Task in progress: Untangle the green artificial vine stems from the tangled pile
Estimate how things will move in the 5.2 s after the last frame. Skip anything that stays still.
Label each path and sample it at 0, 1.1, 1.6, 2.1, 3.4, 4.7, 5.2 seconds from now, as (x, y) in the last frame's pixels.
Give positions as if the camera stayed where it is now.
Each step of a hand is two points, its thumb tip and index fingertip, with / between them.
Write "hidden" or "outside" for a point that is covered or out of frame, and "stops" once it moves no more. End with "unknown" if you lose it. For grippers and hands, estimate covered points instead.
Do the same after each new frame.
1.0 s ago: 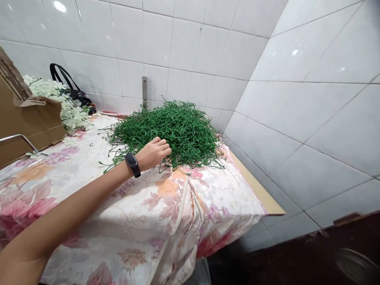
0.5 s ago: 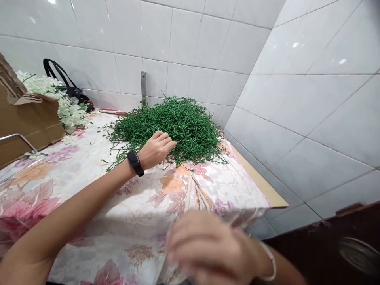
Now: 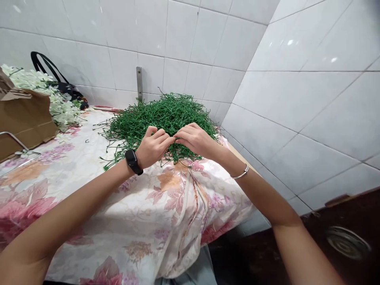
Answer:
green artificial vine stem: (175, 143) (176, 155) (177, 152) (177, 150) (174, 143) (177, 152) (174, 152)
left hand: (173, 142)/(175, 141) (176, 151)/(175, 155) (179, 145)/(179, 148) (179, 142)/(181, 142) (167, 132)/(174, 123) (181, 148)/(179, 144) (179, 148)/(177, 145)
right hand: (177, 141)/(177, 140) (179, 150)/(181, 155) (185, 140)/(183, 146) (185, 140)/(182, 142) (189, 137)/(187, 139) (180, 149)/(180, 146) (180, 147)/(176, 145)

